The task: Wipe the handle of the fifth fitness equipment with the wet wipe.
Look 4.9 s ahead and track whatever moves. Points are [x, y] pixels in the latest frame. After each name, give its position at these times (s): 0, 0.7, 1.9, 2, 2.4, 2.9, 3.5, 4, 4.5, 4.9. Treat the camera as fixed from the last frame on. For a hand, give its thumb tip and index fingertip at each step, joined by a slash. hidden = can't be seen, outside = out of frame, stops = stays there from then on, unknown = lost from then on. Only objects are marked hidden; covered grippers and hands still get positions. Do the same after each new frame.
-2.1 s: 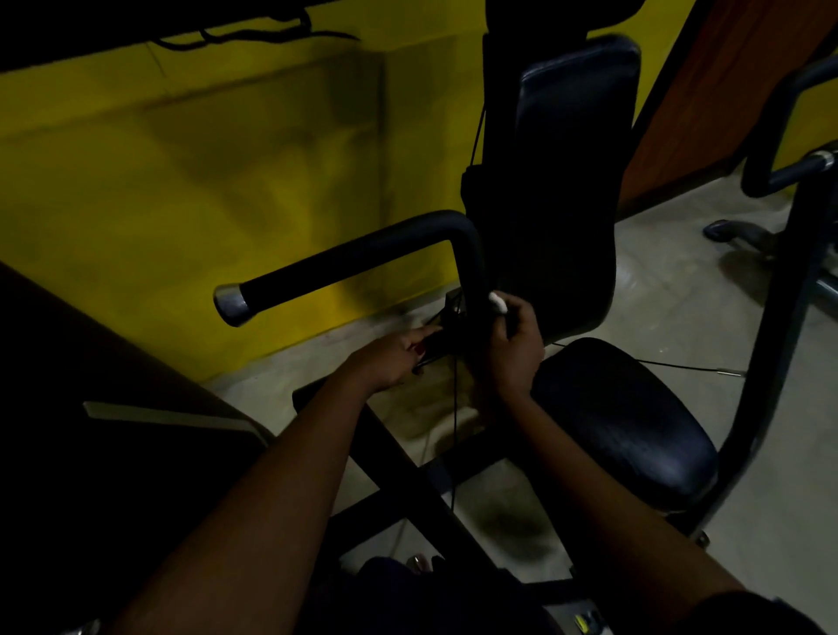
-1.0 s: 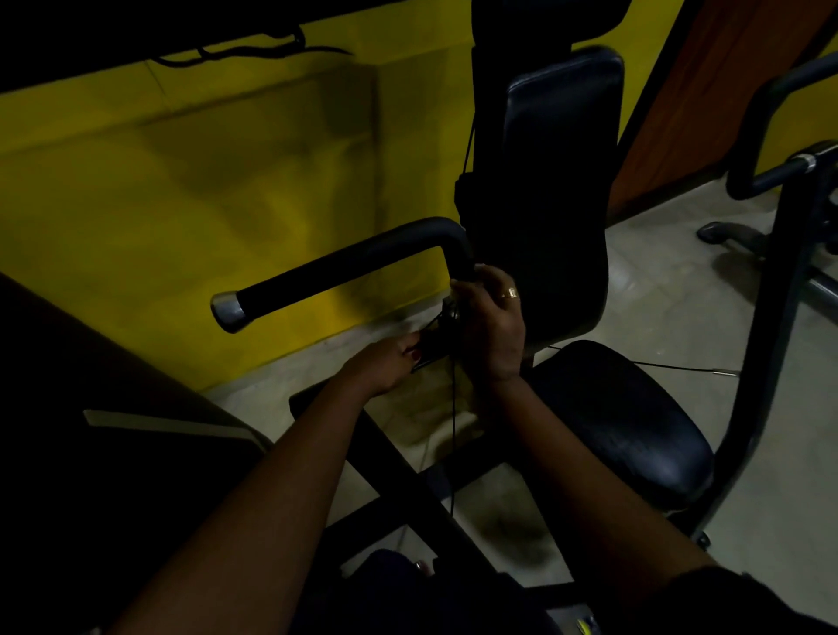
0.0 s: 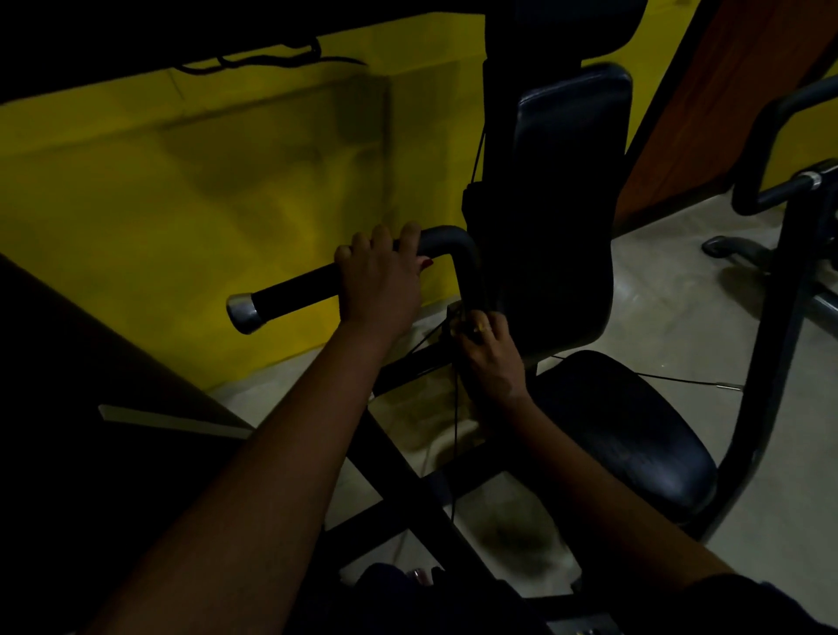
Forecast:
white wet wipe: hidden hidden hidden hidden [489, 288] [478, 266] [480, 281] [452, 223] [459, 214] [437, 213]
left hand: [418, 252]/[403, 222] [412, 254]/[404, 217] [417, 254]/[404, 222] [417, 253]/[405, 219] [419, 252]/[407, 216] [420, 249]/[409, 215] [406, 249]/[409, 217] [402, 243]/[405, 226] [402, 257]/[395, 235] [408, 256]/[395, 236]
right hand: [461, 345]/[461, 326] [459, 272]/[462, 260] [480, 280]/[463, 280] [468, 255]/[450, 255] [486, 294]/[479, 285] [460, 288]/[460, 275] [454, 309]/[455, 304] [464, 241]/[459, 226] [462, 242]/[457, 216] [437, 213]/[432, 209]

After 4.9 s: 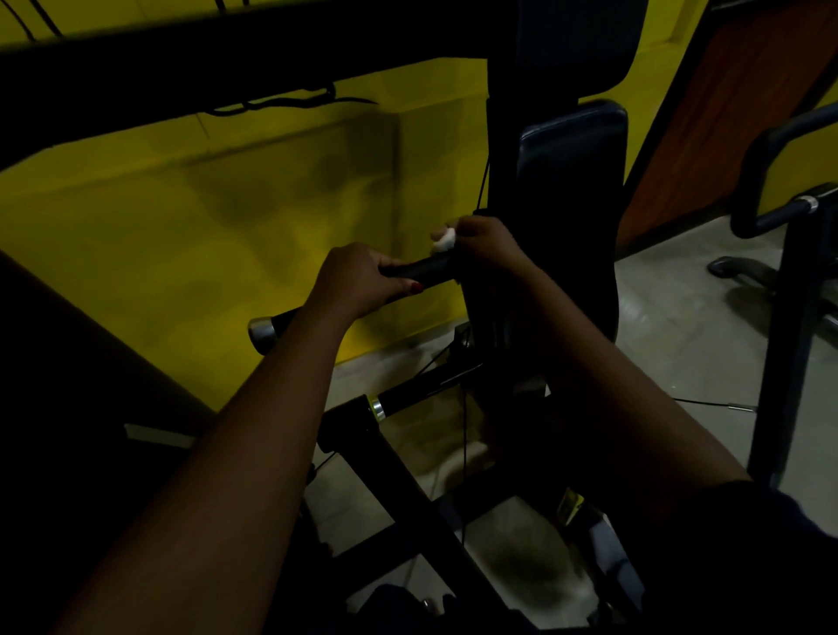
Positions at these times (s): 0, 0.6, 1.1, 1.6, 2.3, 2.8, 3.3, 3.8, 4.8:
white wet wipe: [445, 241] [440, 252] [438, 290] [448, 283] [446, 270] [437, 261] [420, 270] [400, 280] hidden
left hand: [419, 281]/[406, 263] [413, 297]/[406, 269] [410, 279]/[406, 268] [411, 279]/[406, 270] [396, 270]/[404, 265] [388, 268]/[384, 263] [380, 281]/[384, 266] [377, 283]/[362, 286] [358, 294]/[362, 278]
right hand: [446, 241]/[441, 238] [439, 273]/[437, 259] [439, 294]/[444, 290] [464, 281]/[460, 286] [440, 283]/[444, 279] [446, 277]/[441, 258] [460, 271]/[450, 249] [401, 275]/[406, 269] [409, 299]/[395, 270]

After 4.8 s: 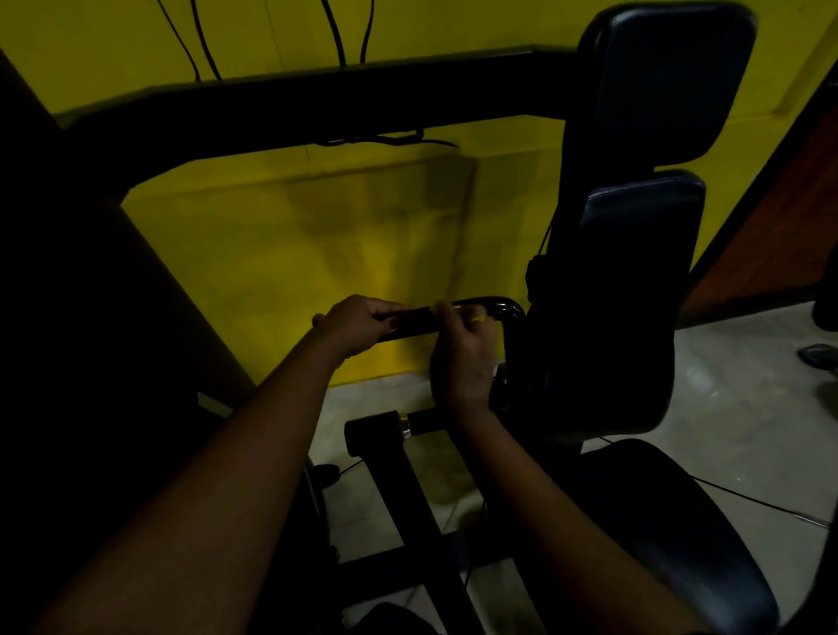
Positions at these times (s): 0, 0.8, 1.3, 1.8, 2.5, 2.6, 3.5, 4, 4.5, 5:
white wet wipe: hidden [474, 331] [461, 335] [444, 340] hidden hidden hidden hidden [425, 305] [439, 302]
left hand: [407, 320]/[414, 307] [397, 322]/[397, 312] [398, 323]/[396, 314] [397, 322]/[398, 314] [395, 334]/[396, 319] [392, 341]/[396, 321] [395, 339]/[393, 332] [396, 334]/[387, 314] [366, 331]/[370, 320] [353, 327]/[369, 315]
right hand: [452, 333]/[444, 305] [476, 331]/[479, 326] [458, 341]/[457, 322] [446, 339]/[442, 335] [440, 303]/[425, 291] [459, 298]/[445, 287] [453, 315]/[424, 297] [459, 322]/[440, 297] [449, 323]/[436, 303] [455, 324]/[444, 302]

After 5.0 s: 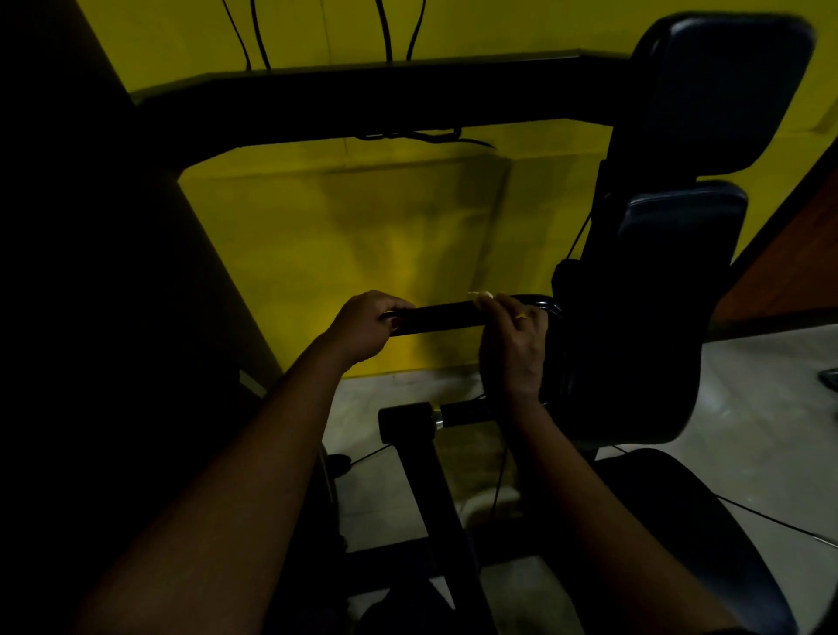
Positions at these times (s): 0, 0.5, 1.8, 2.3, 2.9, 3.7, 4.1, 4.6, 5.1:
white wet wipe: [482, 296] [467, 305] [468, 293] [439, 332] hidden hidden [447, 303] [425, 306] [406, 312]
left hand: [395, 315]/[410, 306] [393, 318]/[409, 310] [391, 316]/[407, 309] [394, 314]/[409, 308] [390, 315]/[403, 305] [387, 318]/[377, 292] [386, 318]/[365, 286] [379, 320]/[366, 289] [372, 328]/[366, 305]
right hand: [496, 319]/[487, 296] [467, 330]/[460, 314] [459, 317]/[451, 303] [447, 338]/[447, 334] [446, 306]/[429, 293] [466, 293]/[463, 289] [480, 315]/[460, 297] [452, 323]/[435, 306] [426, 329]/[414, 306]

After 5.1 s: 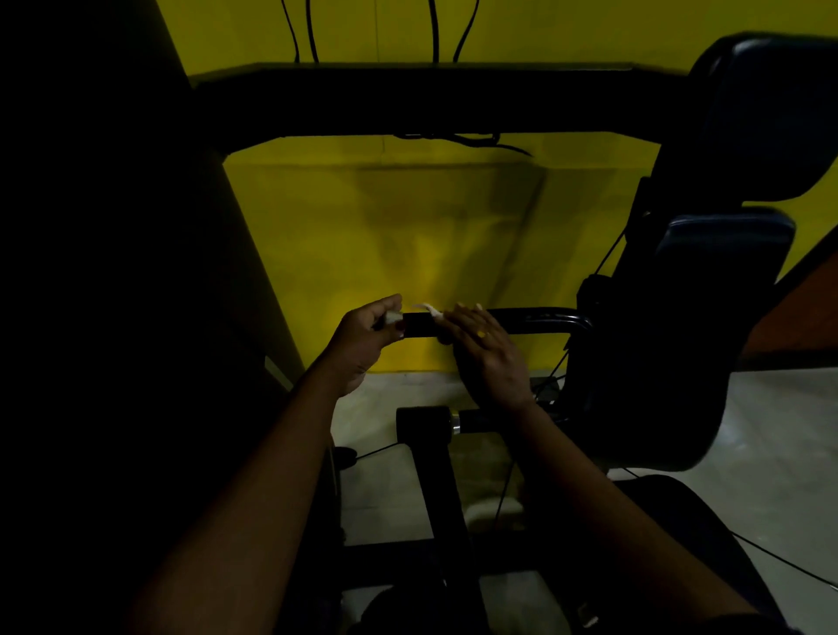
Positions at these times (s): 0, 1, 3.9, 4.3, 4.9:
white wet wipe: [435, 314] [424, 320] [427, 355] [420, 345] [409, 329]
right hand: [454, 333]/[443, 309] [448, 323]/[429, 302] [422, 362]/[419, 373] [444, 312]/[435, 304] [464, 314]/[458, 310]

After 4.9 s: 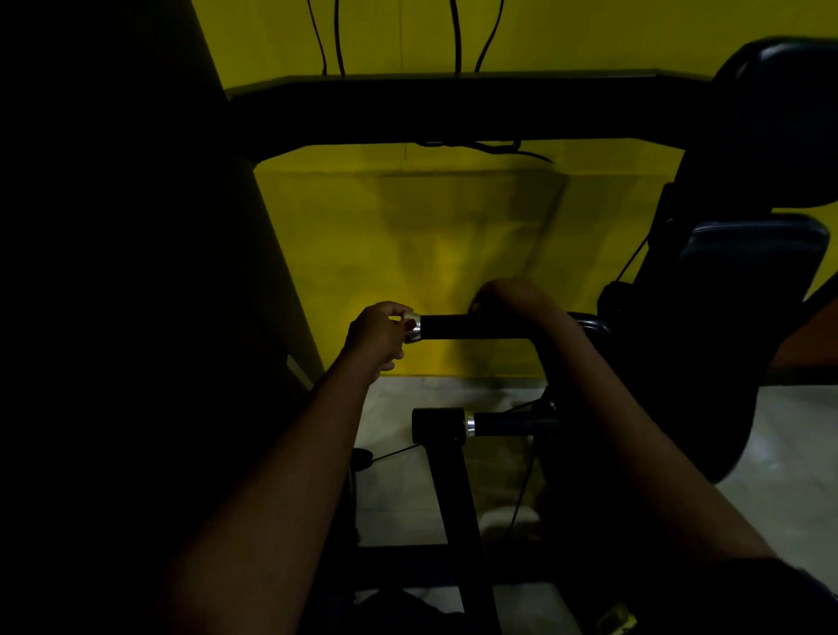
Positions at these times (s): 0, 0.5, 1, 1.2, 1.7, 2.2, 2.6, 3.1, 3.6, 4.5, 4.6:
white wet wipe: [426, 331] [418, 319] [409, 320] [403, 312] [414, 342] [408, 315] [415, 331] [405, 351] [418, 359] [395, 306] [402, 309]
left hand: [410, 317]/[412, 312] [411, 325]/[408, 324] [397, 329]/[405, 327] [405, 332]/[406, 330] [396, 330]/[385, 337] [390, 329]/[400, 319] [404, 322]/[401, 319] [410, 328]/[397, 318] [412, 329]/[403, 323] [360, 309]/[395, 334] [367, 308]/[399, 331]
right hand: [480, 318]/[475, 314] [441, 329]/[419, 313] [427, 337]/[410, 317] [414, 315]/[405, 305] [410, 328]/[420, 337] [418, 325]/[412, 313] [412, 349]/[406, 340] [415, 349]/[414, 335] [422, 353]/[416, 349] [395, 337]/[405, 336] [402, 346]/[406, 342]

